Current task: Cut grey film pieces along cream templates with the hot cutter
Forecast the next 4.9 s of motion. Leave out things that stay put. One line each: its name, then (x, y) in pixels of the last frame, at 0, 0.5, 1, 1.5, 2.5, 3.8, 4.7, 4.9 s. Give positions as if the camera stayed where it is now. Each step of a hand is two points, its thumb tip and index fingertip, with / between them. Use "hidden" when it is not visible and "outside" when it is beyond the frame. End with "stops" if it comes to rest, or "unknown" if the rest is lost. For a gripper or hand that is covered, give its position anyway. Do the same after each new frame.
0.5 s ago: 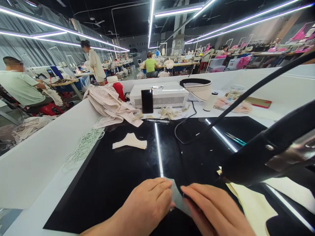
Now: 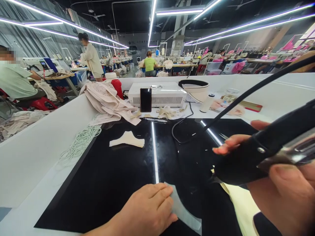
black electric hot cutter: (271, 151) (237, 149) (239, 149) (232, 147) (218, 142) (304, 185) (308, 193) (306, 202)
left hand: (180, 217)/(172, 204) (179, 215)/(171, 200) (178, 214)/(172, 202) (178, 215)/(171, 201) (180, 217)/(174, 200) (194, 224)/(192, 215) (195, 223)/(195, 220) (197, 224)/(200, 219)
right hand: (260, 157)/(251, 130) (199, 163)/(207, 136) (199, 159)/(209, 137) (197, 155)/(205, 137) (189, 153)/(196, 136) (270, 211)/(264, 169) (273, 217)/(262, 174) (270, 225)/(261, 180)

